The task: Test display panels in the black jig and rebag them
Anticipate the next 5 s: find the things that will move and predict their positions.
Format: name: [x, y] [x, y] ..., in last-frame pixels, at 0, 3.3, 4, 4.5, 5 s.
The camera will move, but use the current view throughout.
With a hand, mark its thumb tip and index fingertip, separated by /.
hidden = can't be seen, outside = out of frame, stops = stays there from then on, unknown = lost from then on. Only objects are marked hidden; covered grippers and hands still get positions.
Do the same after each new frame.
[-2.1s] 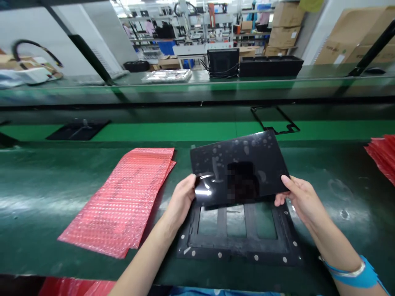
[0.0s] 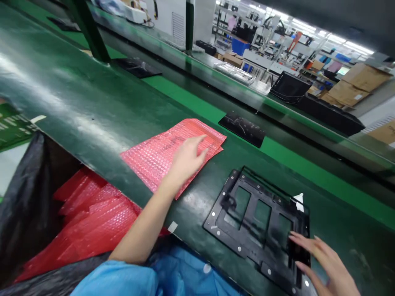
black display panel: hidden [223, 204] [255, 215] [247, 201] hidden
thin black plastic frame: [264, 212] [276, 228] stops
left hand: [205, 150]/[207, 138] [210, 196]/[194, 177] [245, 208]/[232, 192] [239, 196]/[232, 181] [266, 204]/[265, 176]
right hand: [299, 257]/[291, 237] [298, 239]/[289, 230] [310, 239]/[305, 244] [333, 247]/[338, 237] unknown

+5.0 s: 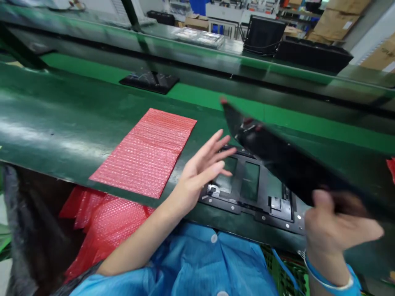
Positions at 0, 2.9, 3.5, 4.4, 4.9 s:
black display panel: hidden [254, 186] [246, 182] [250, 179] [254, 176]
left hand: [226, 163]/[228, 137] [216, 172]/[223, 165] [288, 235]/[290, 211] [271, 161]/[265, 152] [234, 134]/[227, 139]

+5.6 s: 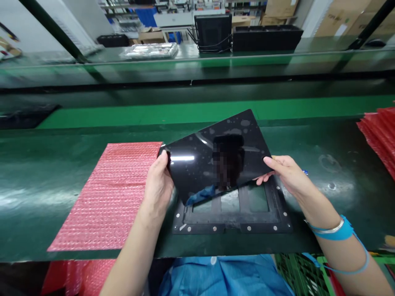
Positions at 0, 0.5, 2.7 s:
black display panel: [215, 158] [225, 136] [217, 101]
stack of red bubble bags with panels: [380, 138] [380, 138] outside
left hand: [168, 149]/[175, 151] [192, 162]/[195, 162] outside
right hand: [261, 158]/[258, 173] [258, 144]/[258, 146] outside

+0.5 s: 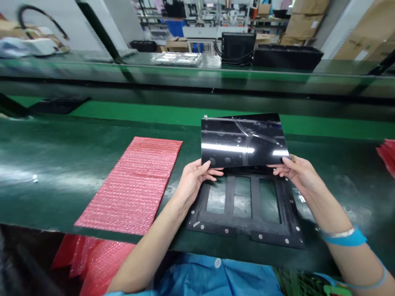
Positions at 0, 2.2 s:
black display panel: [244, 141] [239, 109]
stack of red bubble bags with panels: [388, 156] outside
left hand: [215, 161]/[215, 162] outside
right hand: [276, 153]/[275, 155] outside

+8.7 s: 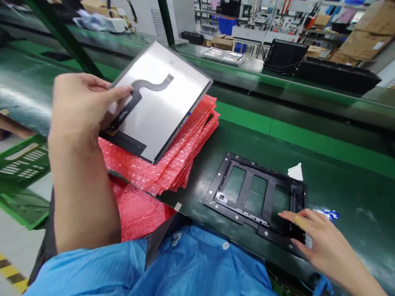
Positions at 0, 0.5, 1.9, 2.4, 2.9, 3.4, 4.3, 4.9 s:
black display panel: [157, 99] [172, 113] [248, 205] [239, 178] [262, 191] [286, 205] [268, 201] [267, 200]
thin black plastic frame: [258, 196] [298, 195] [298, 195] [298, 195] [298, 195] [298, 195] hidden hidden
left hand: [118, 86]/[112, 91] [175, 150]/[167, 128] [243, 197]/[239, 183] [238, 181]/[230, 160] [247, 187]/[253, 162] [226, 186]/[228, 161] [226, 191]/[233, 169] [226, 191]/[235, 180]
right hand: [295, 232]/[278, 214] [294, 244]/[285, 231] [292, 214]/[288, 214] [333, 209]/[335, 215] unknown

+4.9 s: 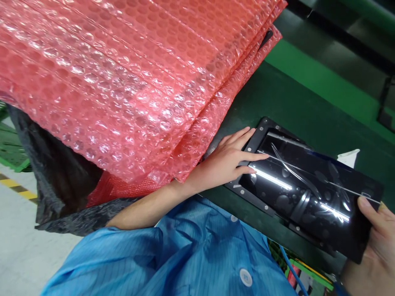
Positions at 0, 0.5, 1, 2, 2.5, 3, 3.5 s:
black display panel: [312, 192] [309, 191] [299, 180] [338, 192] [358, 182] hidden outside
thin black plastic frame: [389, 105] [389, 105] [389, 105] [389, 105] [389, 105] [355, 84] [335, 71]
left hand: [253, 170]/[268, 158] [257, 174]/[267, 159] [297, 215]/[312, 194] [345, 155]/[352, 145] [333, 101]/[297, 121] [322, 94]/[315, 123] [307, 106]/[310, 145]

